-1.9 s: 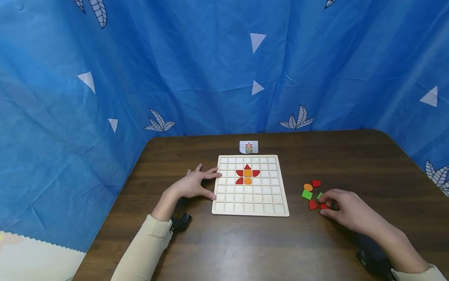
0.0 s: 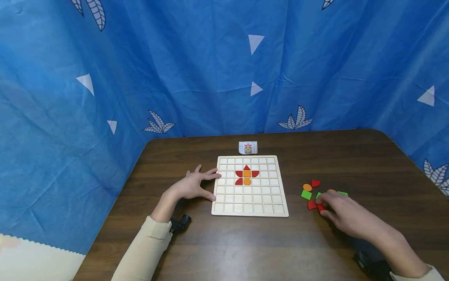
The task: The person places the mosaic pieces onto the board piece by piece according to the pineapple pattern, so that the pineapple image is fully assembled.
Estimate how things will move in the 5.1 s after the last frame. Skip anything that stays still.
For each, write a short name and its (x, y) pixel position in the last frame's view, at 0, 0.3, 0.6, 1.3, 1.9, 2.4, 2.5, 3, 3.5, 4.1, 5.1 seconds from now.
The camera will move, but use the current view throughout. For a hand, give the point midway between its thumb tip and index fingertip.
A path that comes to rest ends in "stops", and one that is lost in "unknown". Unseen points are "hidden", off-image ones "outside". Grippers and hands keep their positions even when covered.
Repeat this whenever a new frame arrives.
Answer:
red quarter-circle tile: (321, 208) (309, 198) (290, 187) (260, 176) (255, 181) stops
orange circle tile: (307, 187) (307, 187) (307, 187) (307, 187) (307, 187) (307, 187) (307, 187) (307, 187) (307, 188) (306, 188) (283, 178)
right hand: (320, 213) (307, 202) (290, 191) (260, 180) (254, 185) (254, 183) (251, 183) (254, 185) (273, 187) (305, 190) (283, 182)

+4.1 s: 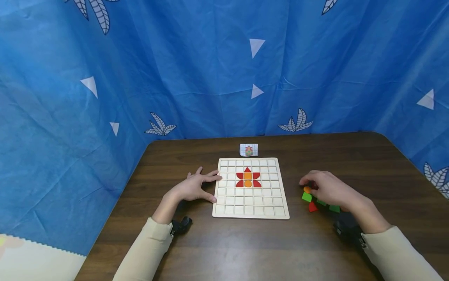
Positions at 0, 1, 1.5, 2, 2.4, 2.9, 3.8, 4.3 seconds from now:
orange circle tile: (307, 190) (284, 180) (256, 185) (240, 189) stops
right hand: (305, 192) (284, 184) (255, 189) (240, 193) (238, 194) (253, 198) (309, 201) (340, 208)

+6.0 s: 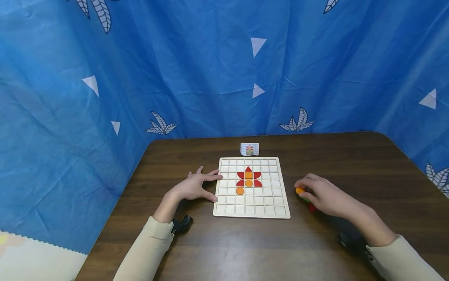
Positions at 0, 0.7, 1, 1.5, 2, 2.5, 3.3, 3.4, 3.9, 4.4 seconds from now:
orange circle tile: (300, 190) (262, 190) (258, 191) stops
green square tile: (335, 207) (335, 207) (335, 207) (335, 207) hidden hidden (336, 207) (333, 206) (302, 194) (273, 190)
right hand: (298, 194) (260, 194) (258, 194) (266, 198) (292, 200) (316, 204) (336, 211) (333, 209) (302, 198) (273, 192)

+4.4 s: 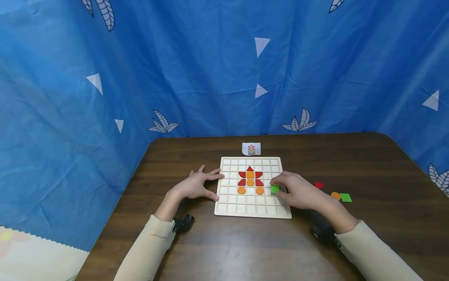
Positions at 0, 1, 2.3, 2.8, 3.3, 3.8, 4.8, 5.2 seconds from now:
green square tile: (274, 190) (250, 191) stops
green square tile: (310, 196) (310, 196) (309, 196) (306, 194) (293, 189) (258, 188) (241, 199) (242, 198)
right hand: (274, 192) (252, 193) (312, 196) (303, 198) (290, 192) (256, 192) (240, 203) (258, 201)

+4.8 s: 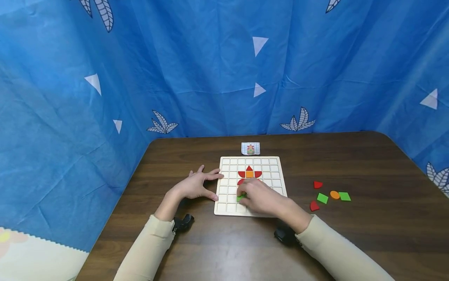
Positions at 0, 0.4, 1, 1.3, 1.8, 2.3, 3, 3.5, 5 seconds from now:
orange circle tile: (335, 195) (335, 195) (335, 195) (335, 195) (334, 196) (318, 187) (268, 189) (253, 195) (250, 198)
right hand: (240, 202) (257, 201) (309, 197) (331, 198) (335, 200) (316, 191) (267, 195) (250, 200) (306, 198)

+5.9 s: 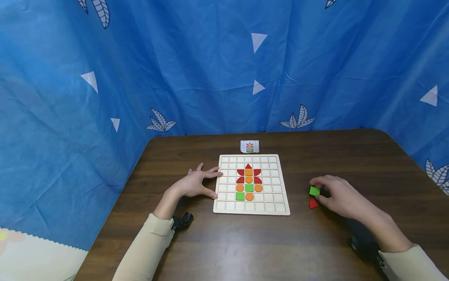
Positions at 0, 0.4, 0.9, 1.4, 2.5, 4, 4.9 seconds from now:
green square tile: (314, 191) (285, 190) (263, 195) (259, 196) stops
red quarter-circle tile: (313, 204) hidden hidden hidden hidden (307, 201) (294, 197)
right hand: (313, 194) (284, 193) (262, 198) (258, 202) (303, 202) (306, 208) (294, 203)

